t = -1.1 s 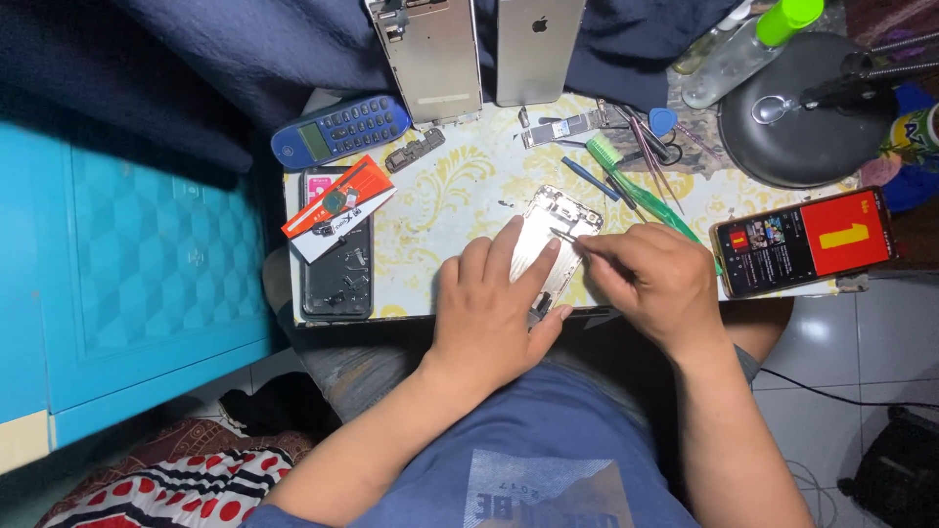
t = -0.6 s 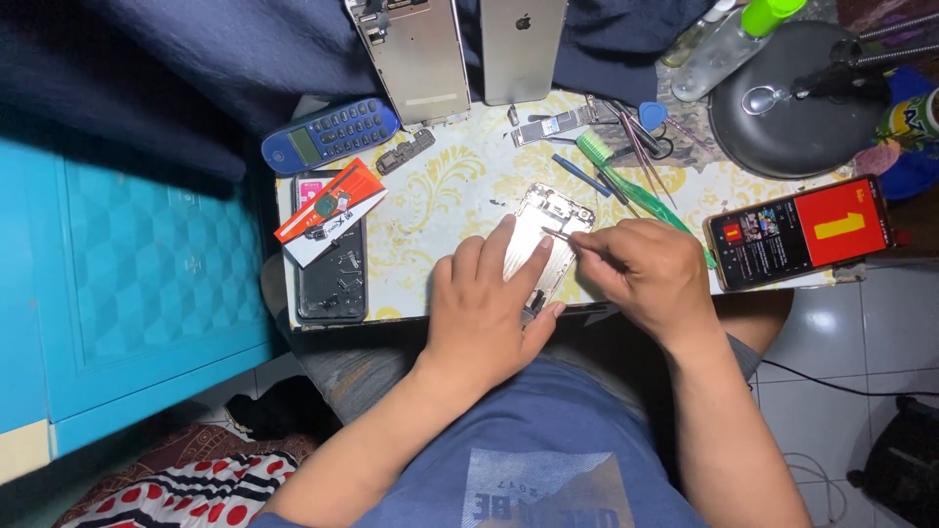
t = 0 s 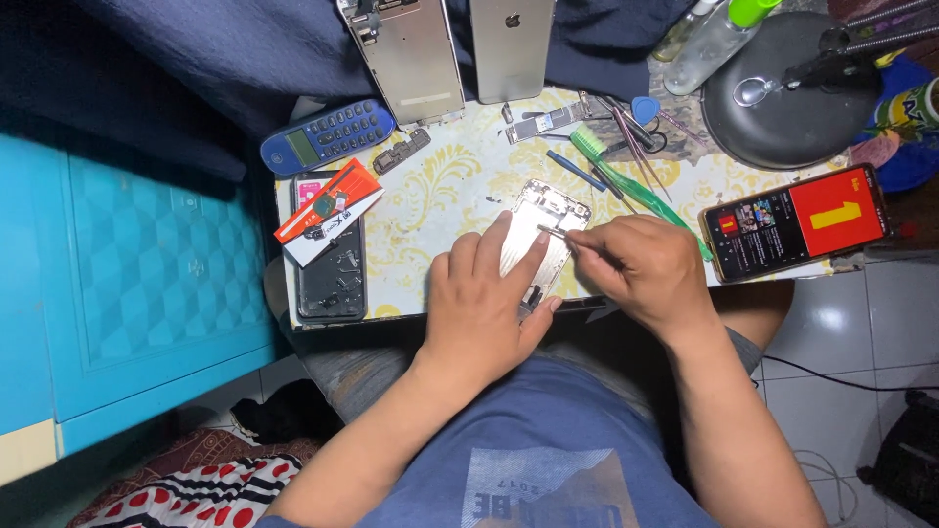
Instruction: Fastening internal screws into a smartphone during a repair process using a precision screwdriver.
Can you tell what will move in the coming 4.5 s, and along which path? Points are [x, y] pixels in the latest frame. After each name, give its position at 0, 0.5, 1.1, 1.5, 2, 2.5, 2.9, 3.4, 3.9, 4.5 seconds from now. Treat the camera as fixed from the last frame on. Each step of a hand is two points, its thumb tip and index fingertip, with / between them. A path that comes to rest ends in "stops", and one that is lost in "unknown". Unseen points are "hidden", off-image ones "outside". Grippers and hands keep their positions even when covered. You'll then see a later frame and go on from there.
right hand: [575, 242]/[575, 240] [572, 245]/[577, 243] [581, 250]/[585, 250] [581, 249]/[587, 251] [581, 251]/[587, 253] [582, 248]/[590, 253] stops

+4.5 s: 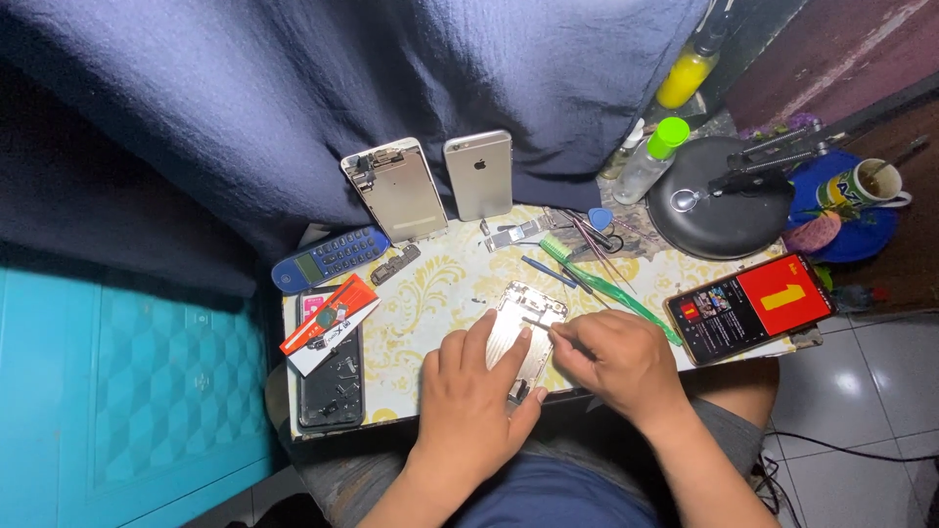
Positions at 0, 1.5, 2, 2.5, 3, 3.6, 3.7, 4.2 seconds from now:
open silver smartphone chassis: [521, 340] [521, 340] [522, 339] [516, 345] [511, 334] [506, 337] [504, 336] [498, 337]
thin precision screwdriver: [562, 334] [569, 333] [575, 331] [576, 337] [573, 330] [575, 329] [573, 330] [549, 368]
left hand: [540, 392]/[526, 333] [542, 379]/[528, 332] [555, 392]/[513, 322] [539, 411]/[503, 382] [532, 400]/[511, 364] [529, 396]/[506, 319] [530, 399]/[508, 313] [493, 347]/[496, 346]
right hand: [556, 334]/[570, 341] [563, 331]/[572, 337] [564, 328]/[570, 329] [564, 328]/[568, 329] [561, 323]/[570, 330] [557, 321]/[557, 317] [555, 321]/[556, 317] [539, 367]/[538, 364]

